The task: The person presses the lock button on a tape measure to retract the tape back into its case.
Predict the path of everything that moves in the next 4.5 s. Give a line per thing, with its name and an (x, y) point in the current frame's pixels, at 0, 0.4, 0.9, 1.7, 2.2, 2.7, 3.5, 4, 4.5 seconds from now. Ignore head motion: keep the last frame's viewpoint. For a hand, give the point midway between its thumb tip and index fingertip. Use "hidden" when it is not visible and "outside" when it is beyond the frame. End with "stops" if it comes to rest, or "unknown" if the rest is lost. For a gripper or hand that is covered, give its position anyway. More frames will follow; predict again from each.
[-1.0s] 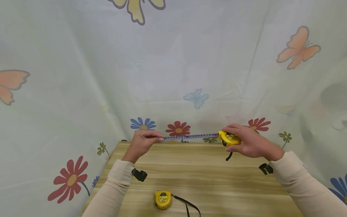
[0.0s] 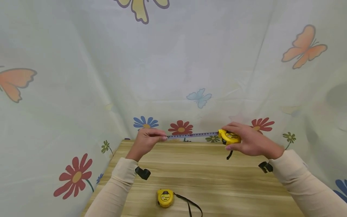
yellow tape measure: (230, 137) (228, 137) (226, 136) (224, 137) (222, 137) (221, 136) (220, 135) (218, 134) (217, 134)
left hand: (164, 136) (165, 136) (166, 136) (167, 136) (168, 136) (169, 136) (172, 134) stops
right hand: (218, 139) (216, 138) (215, 138) (213, 139) (211, 139) (210, 138) (209, 137) (207, 136) (206, 136)

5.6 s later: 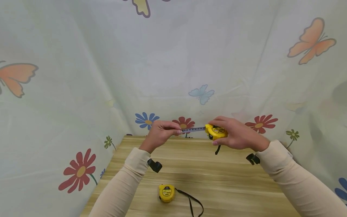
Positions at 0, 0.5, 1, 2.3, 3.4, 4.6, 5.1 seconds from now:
yellow tape measure: (216, 132) (214, 133) (214, 134) (209, 135) (205, 137) (206, 145) (214, 168)
left hand: (178, 130) (179, 130) (182, 131) (184, 131) (186, 132) (199, 143) (207, 165)
right hand: (205, 134) (204, 134) (203, 135) (198, 136) (194, 139) (201, 146) (209, 167)

